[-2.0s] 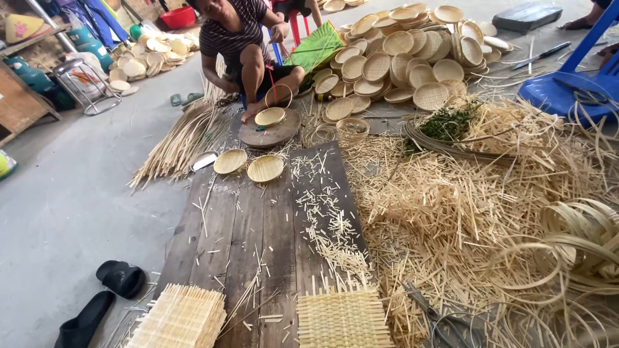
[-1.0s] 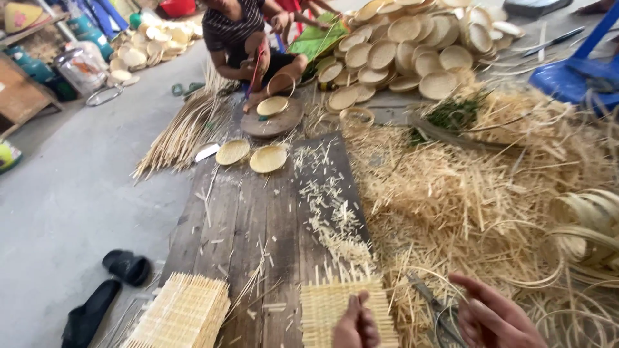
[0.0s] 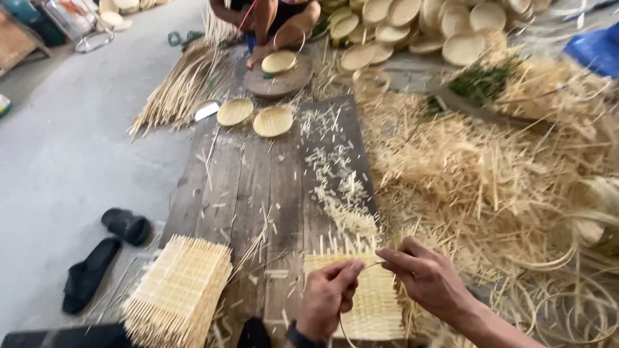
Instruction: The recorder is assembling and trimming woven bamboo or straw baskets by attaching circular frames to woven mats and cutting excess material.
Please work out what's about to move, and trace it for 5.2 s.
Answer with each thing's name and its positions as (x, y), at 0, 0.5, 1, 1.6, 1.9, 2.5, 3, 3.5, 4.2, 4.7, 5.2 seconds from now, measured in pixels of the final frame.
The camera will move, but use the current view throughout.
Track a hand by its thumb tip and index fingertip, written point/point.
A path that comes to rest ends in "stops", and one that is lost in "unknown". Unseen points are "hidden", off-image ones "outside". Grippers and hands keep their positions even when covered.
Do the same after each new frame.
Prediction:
woven bamboo mat: (366, 298) (366, 298) (366, 298) (366, 298) (366, 298) (366, 298) (366, 298) (366, 298) (366, 298) (366, 298) (328, 234)
thin bamboo ring: (372, 302) hidden hidden (332, 265) (337, 257) (342, 285) (343, 295) (347, 292) (348, 289) (349, 290) (353, 293)
right hand: (388, 264)/(380, 249) (337, 286)/(338, 273) (354, 245)/(350, 238) (383, 240)/(367, 252) (376, 252)/(369, 251) (371, 279)/(376, 271) (372, 289)/(379, 287) (378, 286)/(384, 284) (376, 278)/(383, 279) (378, 281)/(384, 279) (352, 326)/(353, 320)

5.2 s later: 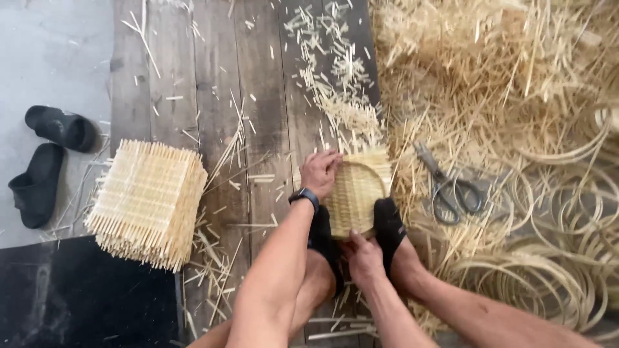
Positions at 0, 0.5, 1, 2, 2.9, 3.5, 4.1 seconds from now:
woven bamboo mat: (354, 195) (355, 187) (358, 166) (400, 159) (396, 182) (386, 192) (381, 186)
thin bamboo ring: (354, 200) (355, 201) (354, 196) hidden (347, 209) (354, 217) (355, 211)
large metal scissors: (445, 184) (445, 184) (445, 184) (445, 184) (445, 184) (457, 196) (406, 198)
left hand: (339, 162)/(341, 158) (340, 163)/(339, 161) (339, 161)/(338, 161) (341, 196)/(346, 176) (370, 220)/(343, 182) (378, 226)/(349, 186) (375, 230)/(357, 187)
right hand: (353, 233)/(354, 225) (347, 236)/(346, 252) (355, 189)/(357, 183) (468, 203)/(449, 198) (419, 227)/(432, 226) (459, 219)/(477, 201) (410, 218)/(421, 197)

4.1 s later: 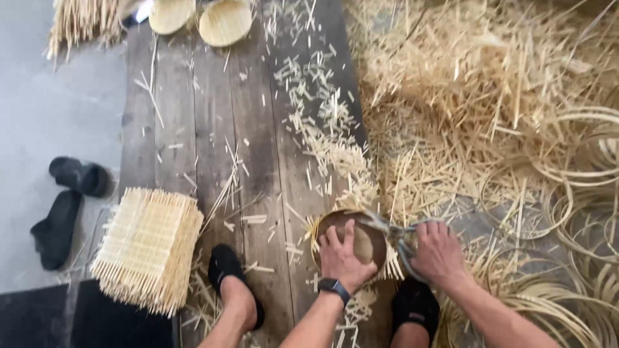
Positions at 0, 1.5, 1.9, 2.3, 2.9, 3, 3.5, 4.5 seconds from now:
large metal scissors: (399, 235) (395, 228) (399, 233) (403, 229) (400, 225) (405, 227) stops
left hand: (371, 265)/(350, 221) (364, 262)/(337, 219) (359, 272)/(346, 222) (360, 270)/(355, 226) (363, 262)/(340, 216) (359, 266)/(345, 217) (362, 266)/(341, 214) (368, 262)/(349, 214)
right hand: (410, 249)/(421, 228) (399, 240)/(418, 222) (406, 239)/(420, 223) (411, 236)/(423, 223) (402, 236)/(418, 219) (417, 235)/(427, 228) (423, 231)/(427, 228) (412, 233)/(426, 223)

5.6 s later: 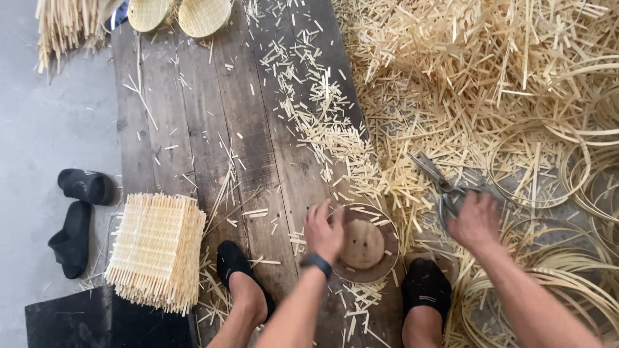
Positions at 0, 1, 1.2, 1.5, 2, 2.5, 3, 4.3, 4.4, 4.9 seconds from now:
woven bamboo mat: hidden hidden hidden hidden hidden (362, 219) (337, 248) (248, 8) stops
thin bamboo ring: (362, 243) (361, 249) (362, 245) (358, 236) (352, 248) (365, 228) (337, 248) (248, 8) stops
round wooden mold with knob: (363, 244) (362, 249) (362, 243) (359, 231) (356, 247) (373, 237) (432, 232) (352, 225) (351, 226) hidden
woven bamboo mat: (154, 244) (154, 244) (154, 244) (154, 244) (154, 244) (154, 244) (154, 244) (157, 253) (146, 254) (340, 235)
left hand: (344, 210)/(332, 202) (326, 237)/(324, 236) (328, 234)/(326, 235) (334, 251)/(342, 250) (331, 249)/(333, 247) (335, 233)/(345, 223) (306, 237)/(306, 240) (176, 247)/(163, 243) (144, 246)/(142, 247) (344, 284)/(346, 268)
right hand: (442, 218)/(462, 200) (395, 240)/(398, 237) (396, 238)/(398, 236) (390, 246)/(390, 250) (388, 244)/(398, 234) (370, 254)/(393, 222) (457, 240)/(438, 218) (384, 243)/(383, 247) (385, 244)/(384, 248) (391, 223)/(384, 220)

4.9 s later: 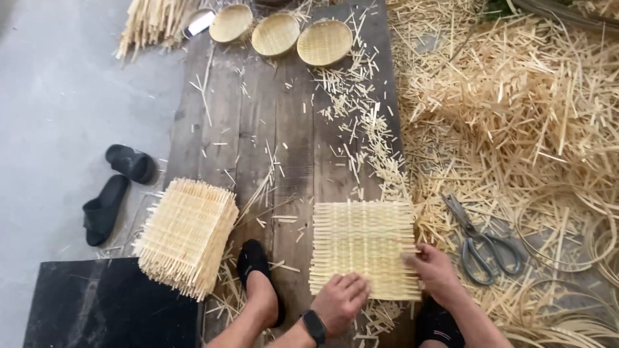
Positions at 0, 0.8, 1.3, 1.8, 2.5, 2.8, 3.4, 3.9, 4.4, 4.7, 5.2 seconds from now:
thin bamboo ring: hidden hidden (419, 287) (416, 312) (376, 244) (381, 273) (373, 235) (367, 245) (367, 243) (368, 245) (365, 254)
left hand: (359, 297)/(365, 282) (323, 249)/(319, 242) (332, 208)/(346, 212) (356, 244)/(370, 254) (328, 220)/(344, 228) (333, 224)/(334, 240) (316, 220)/(324, 221) (329, 241)/(326, 238) (331, 241)/(326, 236) (330, 242)/(325, 239) (333, 228)/(328, 226)
right hand: (412, 250)/(405, 248) (519, 252)/(534, 246) (476, 276)/(458, 265) (397, 256)/(398, 249) (423, 228)/(414, 231) (431, 234)/(428, 253) (422, 230)/(427, 223) (404, 240)/(408, 234) (401, 236)/(406, 231) (401, 238)/(407, 232) (396, 240)/(402, 234)

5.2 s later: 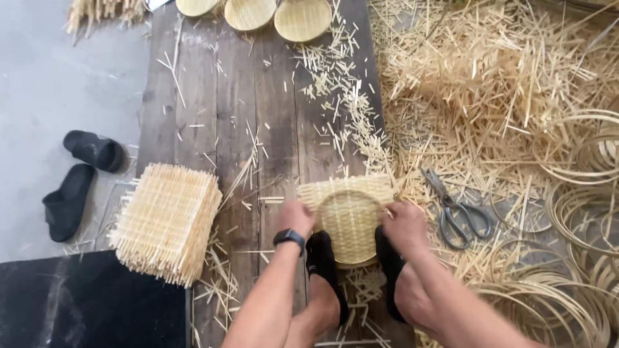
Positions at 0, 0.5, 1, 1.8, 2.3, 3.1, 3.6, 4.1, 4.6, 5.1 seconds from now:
round wooden mold with knob: hidden hidden hidden (433, 279) (360, 220) (361, 226) (361, 223) (364, 220) stops
large metal scissors: (453, 208) (453, 208) (453, 208) (453, 208) (453, 204) (461, 177) (403, 227) (404, 214) (408, 220) (407, 215)
woven bamboo mat: (349, 218) (359, 221) (348, 215) (354, 227) (368, 215) (365, 218) (364, 216) (367, 215) stops
thin bamboo ring: (351, 227) (359, 233) (348, 222) (352, 226) (354, 226) (356, 227) (358, 225) (361, 223) stops
left hand: (319, 205)/(313, 203) (337, 187)/(342, 184) (336, 183)/(336, 184) (348, 203)/(339, 189) (345, 245)/(348, 224) (364, 249)/(372, 209) (382, 230)/(343, 197) (379, 236)/(349, 196) (379, 244)/(360, 196) (383, 237)/(353, 196)
right hand: (381, 211)/(385, 205) (354, 256)/(358, 263) (348, 191)/(346, 180) (460, 174)/(470, 183) (462, 231)/(471, 212) (454, 197)/(464, 203) (416, 241)/(432, 228) (419, 223)/(431, 217) (428, 221)/(436, 219) (427, 222)/(435, 216)

